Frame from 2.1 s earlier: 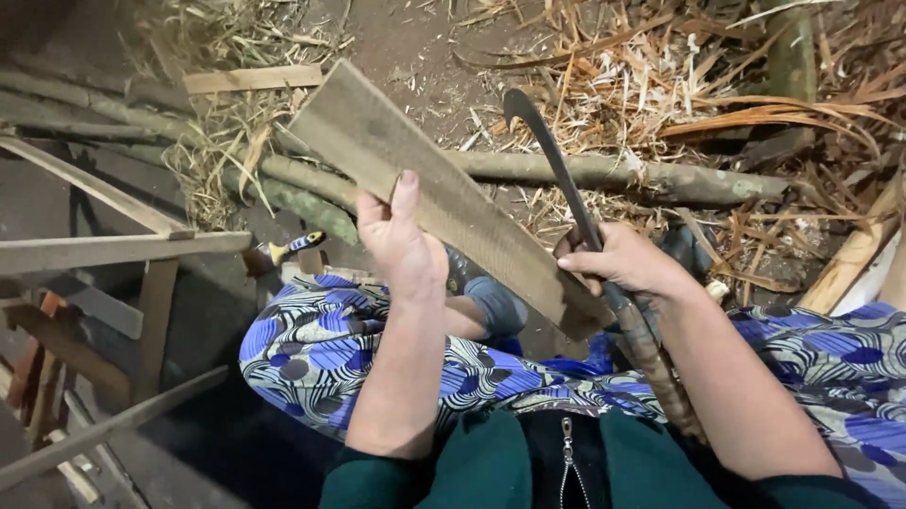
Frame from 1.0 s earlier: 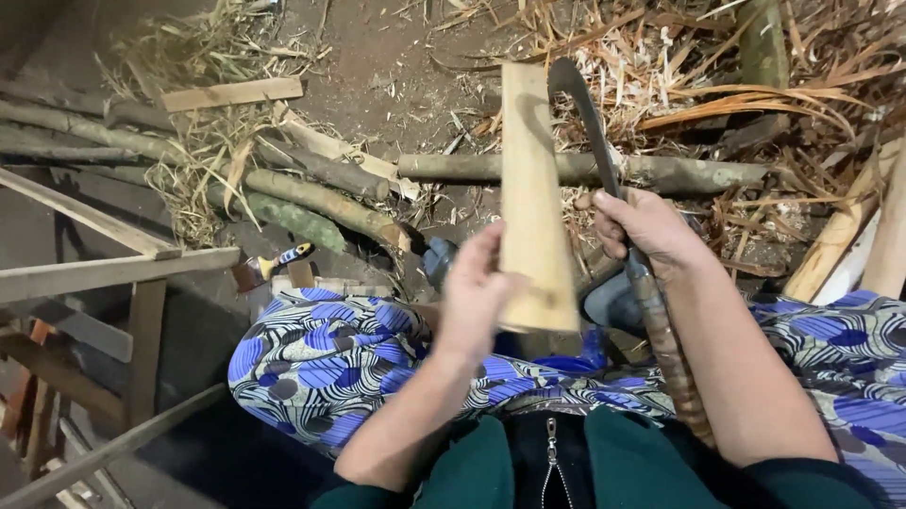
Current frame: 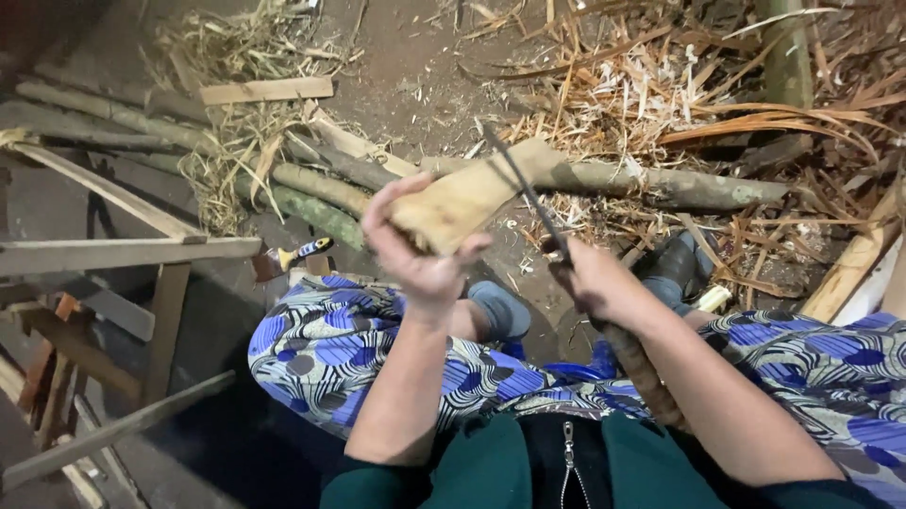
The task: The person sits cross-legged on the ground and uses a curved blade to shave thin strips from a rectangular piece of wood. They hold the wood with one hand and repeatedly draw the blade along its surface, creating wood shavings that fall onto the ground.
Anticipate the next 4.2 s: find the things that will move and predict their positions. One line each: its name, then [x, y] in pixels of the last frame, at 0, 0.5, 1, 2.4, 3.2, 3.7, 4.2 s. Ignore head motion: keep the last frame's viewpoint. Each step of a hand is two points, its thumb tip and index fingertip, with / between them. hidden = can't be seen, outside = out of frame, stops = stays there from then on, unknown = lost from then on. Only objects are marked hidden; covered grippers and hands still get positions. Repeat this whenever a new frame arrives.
pale rectangular wooden plank: [474, 191] [466, 197] [471, 192] [466, 168] [442, 163] [441, 151] [436, 126]
curved billhook knife with wooden handle: [569, 259] [554, 276] [533, 301] [566, 249] [571, 249] stops
left hand: [498, 242]/[393, 181] [415, 205]/[337, 182] [425, 213]/[342, 177] [386, 161]/[329, 148] [331, 136]/[276, 135] [320, 112]/[296, 103] [337, 75]/[267, 55]
right hand: [550, 270]/[551, 258] [544, 285]/[549, 274] [534, 309]/[536, 297] [567, 256]/[572, 246] [570, 256]/[573, 247] [568, 260]/[572, 249] [571, 249]/[579, 247]

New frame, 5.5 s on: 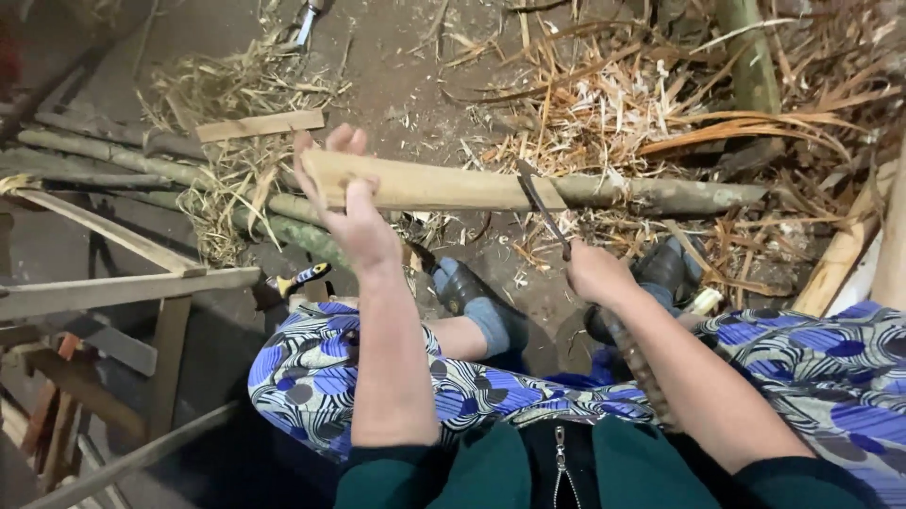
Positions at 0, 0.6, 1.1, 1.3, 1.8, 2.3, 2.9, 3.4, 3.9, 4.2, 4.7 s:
pale rectangular wooden plank: [432, 187] [479, 235] [489, 236] [496, 237] [503, 248] [509, 250] [501, 262] [495, 265] [443, 286] [461, 276] [456, 281]
curved billhook knife with wooden handle: [572, 257] [564, 255] [574, 247] [567, 249] [592, 248] [595, 243] [600, 242] [603, 248] [609, 243] [603, 244] [574, 267]
left hand: [370, 175]/[308, 137] [452, 273]/[418, 226] [468, 284]/[434, 236] [471, 287]/[438, 240] [484, 295]/[449, 246] [485, 301]/[455, 254] [483, 314]/[454, 268] [483, 310]/[458, 263] [411, 344]/[375, 284] [413, 339]/[381, 277] [419, 337]/[389, 275]
right hand: [574, 266]/[576, 257] [571, 264]/[570, 254] [575, 260]/[576, 251] [568, 264]/[569, 254] [592, 248]/[592, 250] [595, 242]/[593, 245] [599, 254]/[602, 253] [599, 258]/[604, 256] [609, 240]/[614, 248] [604, 243]/[606, 254] [576, 270]/[582, 257]

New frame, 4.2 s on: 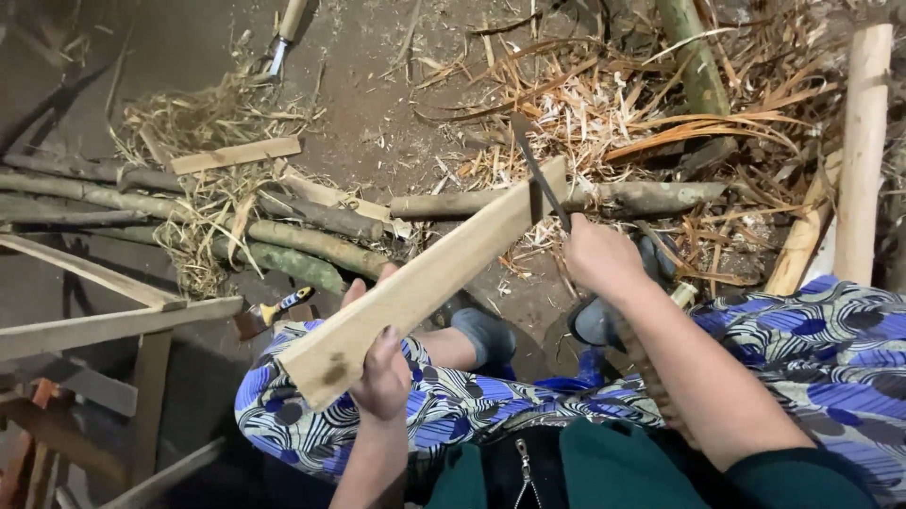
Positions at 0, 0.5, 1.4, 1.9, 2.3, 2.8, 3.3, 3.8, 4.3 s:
pale rectangular wooden plank: [432, 276] [427, 280] [420, 285] [391, 268] [449, 238] [443, 244] [449, 251] [453, 250] [457, 245]
curved billhook knife with wooden handle: [573, 236] [548, 261] [543, 262] [613, 230] [522, 276] [521, 264] [552, 246] [530, 266] [546, 249]
left hand: [389, 341]/[353, 282] [395, 338]/[360, 280] [382, 342]/[342, 288] [349, 326]/[299, 274] [446, 284]/[435, 263] [430, 267]/[399, 231] [434, 277]/[404, 238] [435, 275]/[404, 236] [443, 277]/[412, 238]
right hand: [573, 235]/[577, 246] [549, 264]/[555, 251] [541, 263]/[554, 258] [606, 235]/[611, 238] [520, 284]/[526, 273] [524, 271]/[526, 265] [552, 255]/[556, 248] [528, 270]/[532, 262] [549, 263]/[553, 257]

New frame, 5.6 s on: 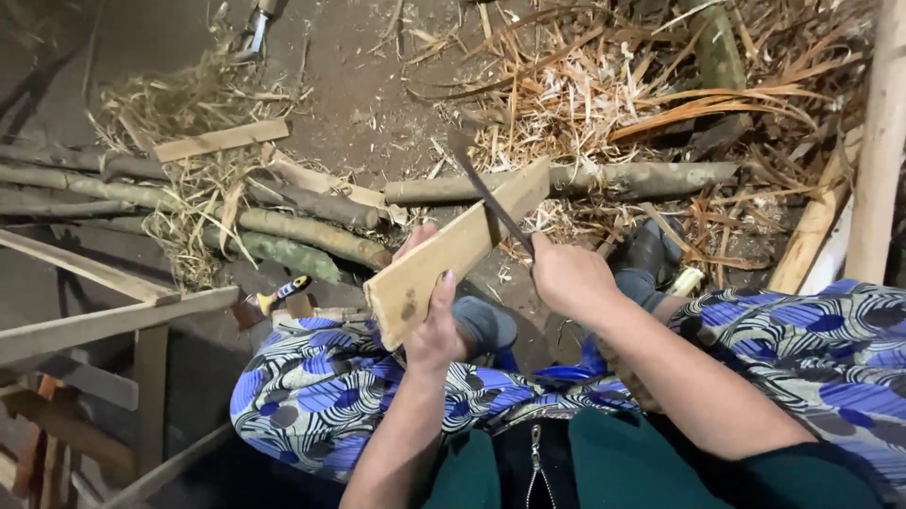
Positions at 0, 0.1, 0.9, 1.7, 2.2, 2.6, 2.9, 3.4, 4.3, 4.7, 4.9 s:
pale rectangular wooden plank: [459, 246] [458, 249] [430, 263] [440, 250] [402, 204] [401, 206] [419, 214] [432, 191] stops
curved billhook knife with wooden handle: [542, 259] [547, 256] [608, 223] [521, 273] [521, 290] [524, 291] [517, 304] [520, 302] [522, 297] [530, 292] [538, 278]
left hand: [447, 274]/[411, 232] [439, 277]/[403, 235] [390, 320]/[355, 268] [482, 217]/[379, 195] [342, 174]/[251, 183] [343, 172]/[254, 184] [362, 184]/[262, 189] [366, 181]/[297, 174] [382, 187]/[291, 187] [387, 184]/[290, 189] [379, 195]/[308, 172]
right hand: [544, 262]/[546, 257] [552, 257]/[554, 254] [606, 230]/[606, 226] [516, 286]/[515, 272] [512, 300]/[522, 284] [524, 297]/[524, 267] [517, 306]/[521, 278] [523, 308]/[524, 276] [521, 306]/[526, 277] [534, 304]/[535, 271] [536, 302]/[540, 271]

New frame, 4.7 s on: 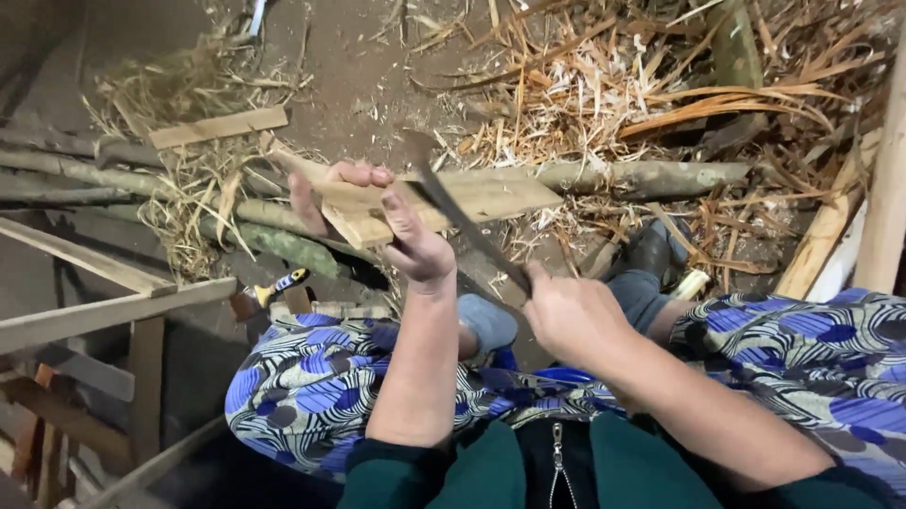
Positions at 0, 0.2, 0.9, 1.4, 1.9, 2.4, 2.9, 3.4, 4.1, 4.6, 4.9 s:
pale rectangular wooden plank: [439, 201] [441, 196] [436, 204] [433, 200] [424, 196] [407, 177] [405, 168] [401, 170] [409, 202] [423, 201] [427, 200]
curved billhook knife with wooden handle: [535, 293] [543, 278] [549, 258] [554, 257] [551, 254] [540, 263] [534, 262] [545, 261] [560, 257] [538, 264] [539, 264]
left hand: [394, 183]/[291, 188] [386, 196]/[311, 171] [379, 187]/[286, 187] [364, 187]/[280, 183] [347, 177]/[257, 168] [398, 142]/[316, 149] [408, 141]/[340, 149] [409, 143]/[339, 144] [313, 212]/[224, 189] [326, 227]/[289, 236] [335, 228]/[294, 244]
right hand: [539, 305]/[540, 271] [541, 303]/[545, 271] [551, 280]/[552, 266] [554, 253]/[553, 279] [548, 270]/[552, 253] [543, 272]/[549, 265] [537, 267]/[544, 262] [536, 269]/[543, 269] [536, 241]/[529, 244] [519, 235]/[515, 239] [521, 236]/[518, 241]

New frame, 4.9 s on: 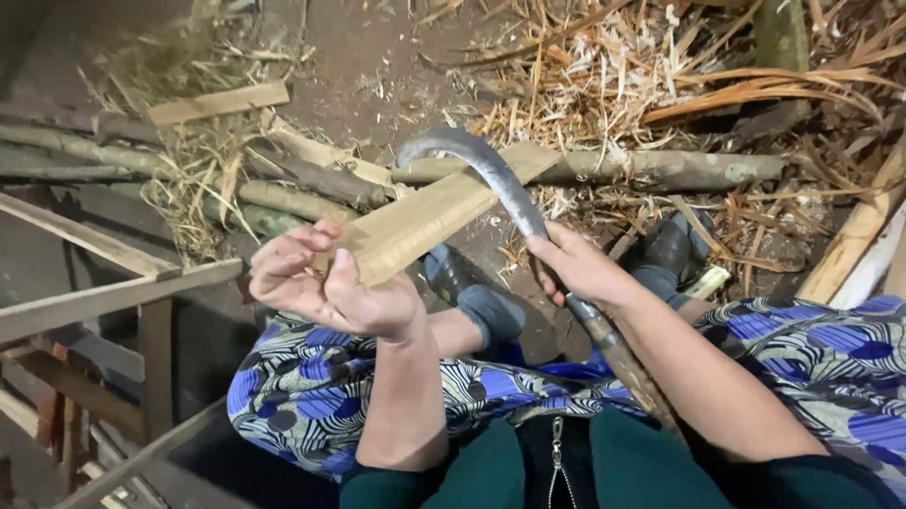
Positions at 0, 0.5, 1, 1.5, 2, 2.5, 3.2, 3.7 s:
pale rectangular wooden plank: [432, 213] [439, 228] [417, 259] [410, 255] [411, 258] [405, 265] [410, 265] [421, 265]
curved billhook knife with wooden handle: [552, 264] [570, 245] [555, 256] [519, 290] [535, 272] [548, 264] [533, 281] [520, 311]
left hand: [333, 244]/[289, 263] [357, 259]/[317, 278] [342, 301]/[300, 323] [332, 304]/[298, 325] [324, 306]/[289, 332] [318, 311]/[281, 334] [335, 310]/[294, 334] [351, 316]/[313, 337]
right hand: [534, 235]/[531, 239] [546, 224]/[541, 220] [532, 235]/[525, 237] [499, 266]/[494, 264] [519, 246]/[514, 248] [524, 243]/[518, 244] [508, 263]/[502, 256] [495, 292]/[488, 286]

